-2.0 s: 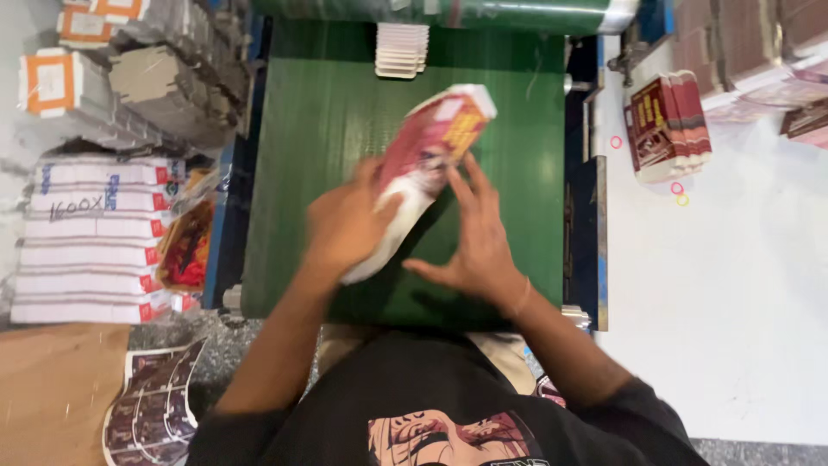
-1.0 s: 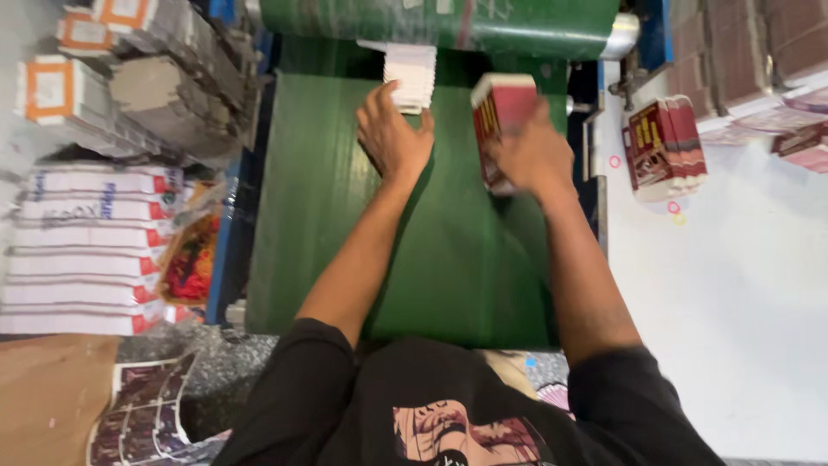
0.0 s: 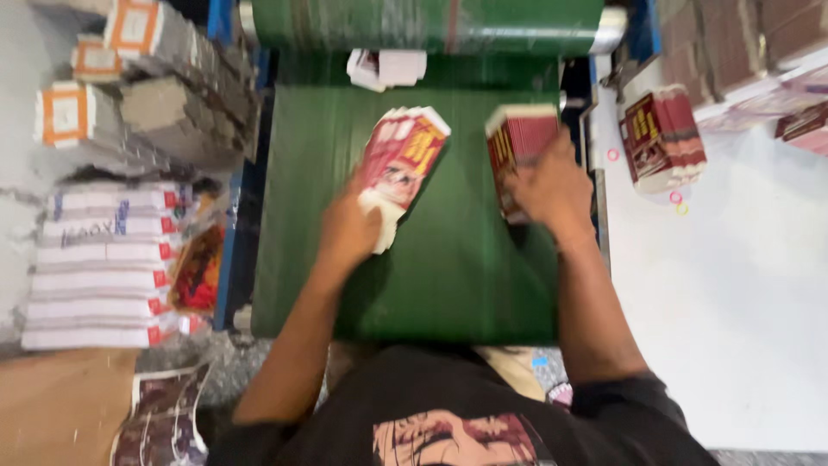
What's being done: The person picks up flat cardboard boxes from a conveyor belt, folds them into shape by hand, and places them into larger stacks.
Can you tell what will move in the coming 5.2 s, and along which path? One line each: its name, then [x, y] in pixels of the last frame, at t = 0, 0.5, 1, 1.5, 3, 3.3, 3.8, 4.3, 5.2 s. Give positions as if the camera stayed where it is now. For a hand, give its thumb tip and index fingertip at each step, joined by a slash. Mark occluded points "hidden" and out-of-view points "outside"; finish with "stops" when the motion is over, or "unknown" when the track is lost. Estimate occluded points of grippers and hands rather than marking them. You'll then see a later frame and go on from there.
stack of maroon flat cartons: [521, 158] [485, 132] [493, 108] [542, 246] [469, 283] [433, 287] [466, 280] [470, 261] [532, 222]
left hand: [375, 210]/[360, 163] [476, 213]/[475, 121] [491, 191]/[463, 100] [177, 277]/[178, 271] [437, 281]/[442, 282] [427, 266]/[443, 257] [434, 274]/[440, 263] [437, 303]/[475, 237] [503, 319]/[498, 290]
right hand: [507, 178]/[562, 129] [475, 196]/[512, 122] [475, 134]/[529, 91] [504, 317]/[527, 259] [500, 328]/[485, 269] [479, 332]/[458, 280] [508, 312]/[472, 290] [475, 329]/[496, 232] [554, 236]/[544, 223]

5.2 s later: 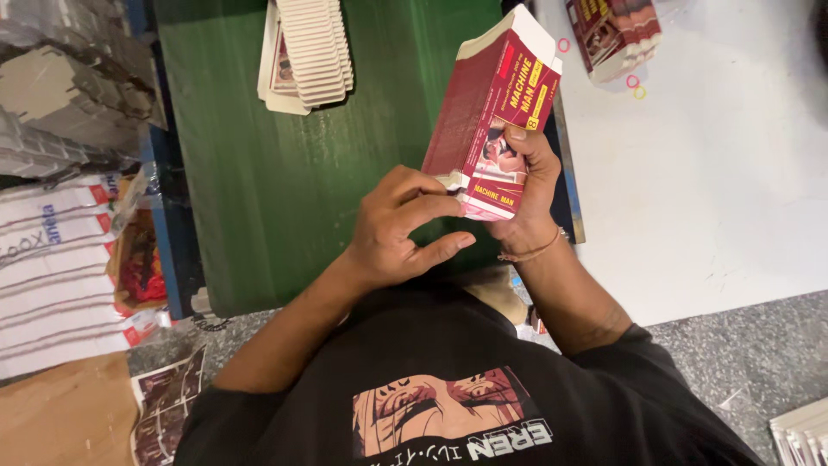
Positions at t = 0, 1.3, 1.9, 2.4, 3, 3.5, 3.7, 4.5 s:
stack of maroon flat cartons: [498, 119] [708, 188] stops
stack of maroon flat cartons: [305, 54] [306, 67] [312, 77] [314, 84] [329, 66] [354, 35] [358, 41] [403, 185]
left hand: [469, 234]/[457, 203] [278, 122]/[249, 100] [287, 99]/[283, 103] [303, 117]/[311, 104] [301, 43]/[320, 37] [327, 22]/outside [314, 21]/[330, 6] [389, 241]/[365, 177]
right hand: [514, 127]/[502, 113] [344, 83]/[346, 98] [346, 91]/[323, 94] [340, 100]/[346, 115] [339, 82]/[328, 14] [342, 10]/outside [342, 23]/outside [413, 228]/[427, 156]

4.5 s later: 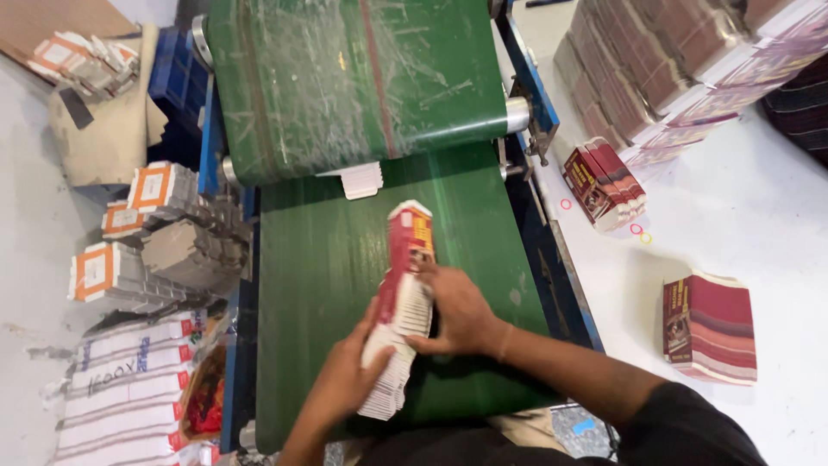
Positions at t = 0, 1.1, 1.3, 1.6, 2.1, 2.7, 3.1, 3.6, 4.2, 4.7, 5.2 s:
stack of maroon flat cartons: [402, 304] [427, 200] [425, 208] [425, 209] [425, 211] [420, 222] [430, 195] [455, 244] [452, 250] [435, 325] [434, 318]
small batch of flat cartons: [361, 180] [361, 180] [353, 183] [359, 186] [351, 208] hidden hidden hidden hidden hidden hidden
left hand: [389, 352]/[373, 298] [388, 200]/[367, 192] [357, 200]/[304, 197] [358, 188]/[345, 180] [329, 217]/[335, 212] [424, 270]/[404, 198] [443, 259]/[421, 180] [191, 350]/[188, 351] [215, 362]/[205, 370] [265, 322]/[261, 318] [402, 304]/[404, 292]
right hand: [409, 339]/[419, 280] [412, 212]/[454, 167] [420, 222]/[455, 175] [420, 224]/[454, 178] [420, 224]/[456, 178] [426, 293]/[434, 209] [421, 213]/[479, 165] [463, 274]/[486, 218] [456, 277]/[479, 230] [444, 346]/[436, 276] [464, 324]/[427, 308]

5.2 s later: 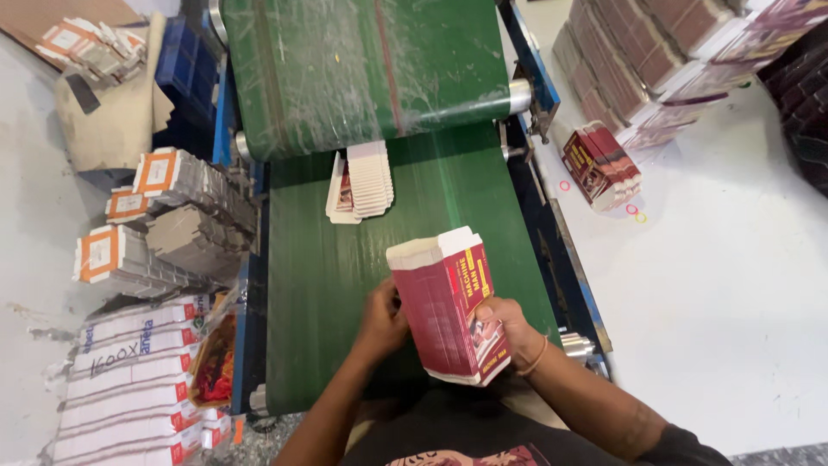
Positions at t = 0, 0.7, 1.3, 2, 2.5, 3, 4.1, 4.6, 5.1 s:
stack of maroon flat cartons: [449, 307] [447, 284] [481, 260] [628, 269] [672, 329] [701, 332] hidden hidden hidden
stack of maroon flat cartons: [360, 183] [360, 183] [360, 183] [360, 183] [353, 227] [359, 213] [353, 213] [366, 213] [381, 229]
left hand: [416, 293]/[418, 281] [418, 294]/[434, 263] [467, 329]/[461, 312] [390, 297]/[393, 288] [327, 261]/[312, 251] [333, 242]/[320, 240] [319, 246]/[319, 246] [348, 252]/[331, 232] [367, 259]/[375, 250]
right hand: [480, 313]/[442, 297] [458, 319]/[457, 249] [488, 273]/[469, 269] [631, 277]/[622, 267] [648, 314]/[699, 321] [403, 238]/[419, 222] [368, 224]/[357, 228] [385, 227]/[369, 232] [393, 243]/[396, 245]

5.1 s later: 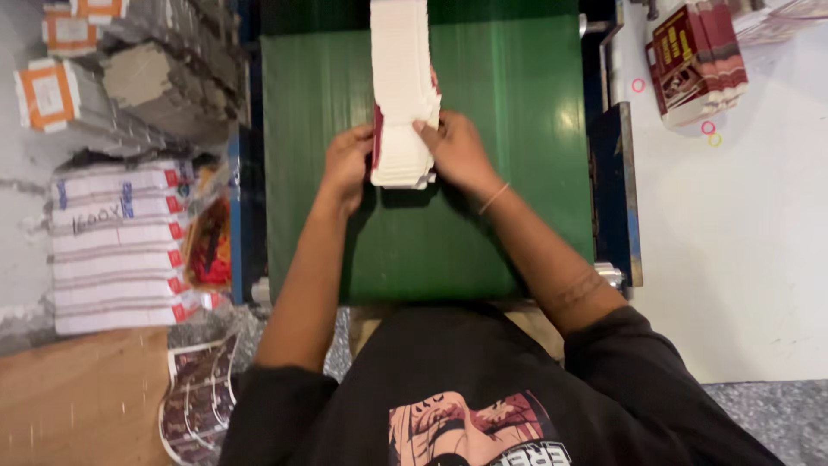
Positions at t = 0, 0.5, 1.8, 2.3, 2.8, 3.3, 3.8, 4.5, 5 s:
stack of maroon flat cartons: [404, 101] [418, 77] [422, 78] [424, 80] [418, 79] [417, 92] [484, 165] outside [547, 148]
left hand: [381, 137]/[391, 127] [388, 57]/[399, 55] [402, 70]/[393, 45] [394, 54]/[387, 44] [401, 71]/[386, 48] [401, 81]/[386, 57] [462, 199]/[460, 148] [545, 21]/outside [220, 230]/[222, 228]
right hand: [416, 122]/[419, 124] [422, 67]/[427, 3] unknown

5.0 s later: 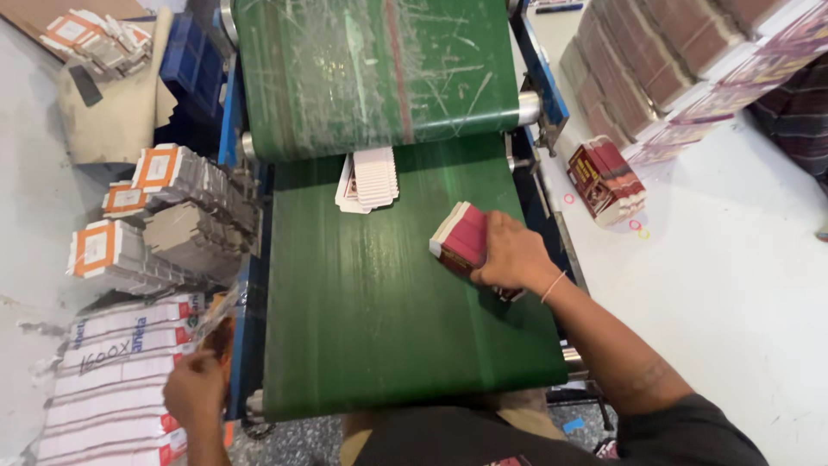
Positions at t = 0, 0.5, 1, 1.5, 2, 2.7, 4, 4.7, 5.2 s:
stack of maroon flat cartons: [468, 245] [472, 245] [469, 254] [421, 326] [449, 303] [451, 264] [713, 320] [692, 312] [692, 312]
left hand: [205, 355]/[208, 353] [231, 360]/[225, 359] [218, 350]/[209, 354] [391, 307]/[396, 308] [351, 273]/[360, 256] [430, 285]/[441, 271] [232, 352]/[225, 360] [227, 365]/[223, 362] [220, 353]/[214, 354]
right hand: [473, 274]/[490, 219] [474, 274]/[495, 224] [475, 279]/[496, 235] [447, 337]/[417, 285] [473, 338]/[460, 269] [467, 290]/[464, 243] [648, 294]/[717, 284] [454, 295]/[455, 274] [461, 285]/[460, 268]

